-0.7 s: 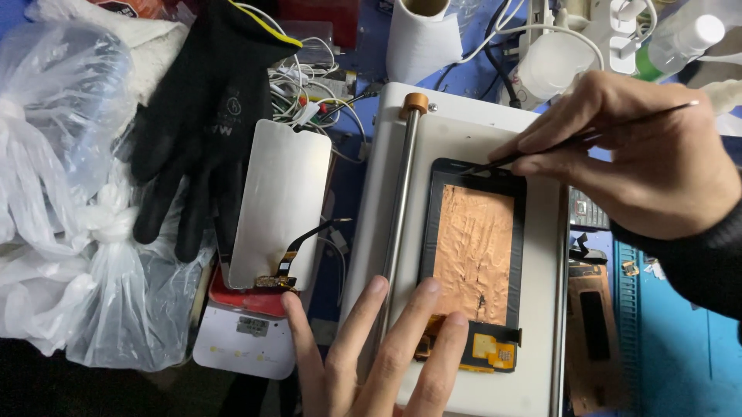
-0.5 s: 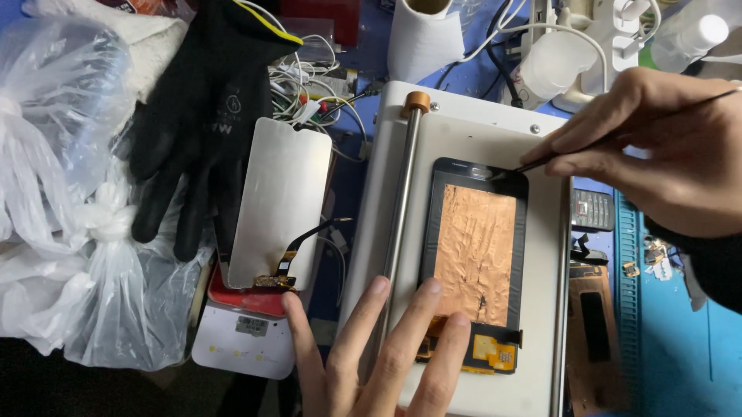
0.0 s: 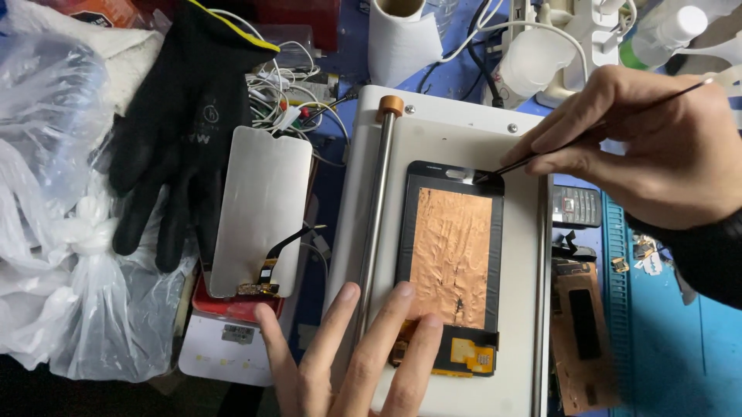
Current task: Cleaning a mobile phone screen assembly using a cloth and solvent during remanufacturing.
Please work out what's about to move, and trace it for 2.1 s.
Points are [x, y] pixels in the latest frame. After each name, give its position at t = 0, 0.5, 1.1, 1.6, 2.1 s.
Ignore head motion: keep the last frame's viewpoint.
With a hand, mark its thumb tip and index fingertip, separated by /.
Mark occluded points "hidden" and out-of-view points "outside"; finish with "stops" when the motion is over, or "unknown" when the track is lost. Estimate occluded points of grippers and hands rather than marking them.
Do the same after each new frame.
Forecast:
thin dark metal scraping tool: [594, 130] [544, 118] [564, 112] [534, 120] [522, 116]
right hand: [545, 169]/[569, 154] [506, 163]/[523, 150] [513, 157]/[527, 141] [491, 158]/[507, 147] [484, 156]/[498, 142]

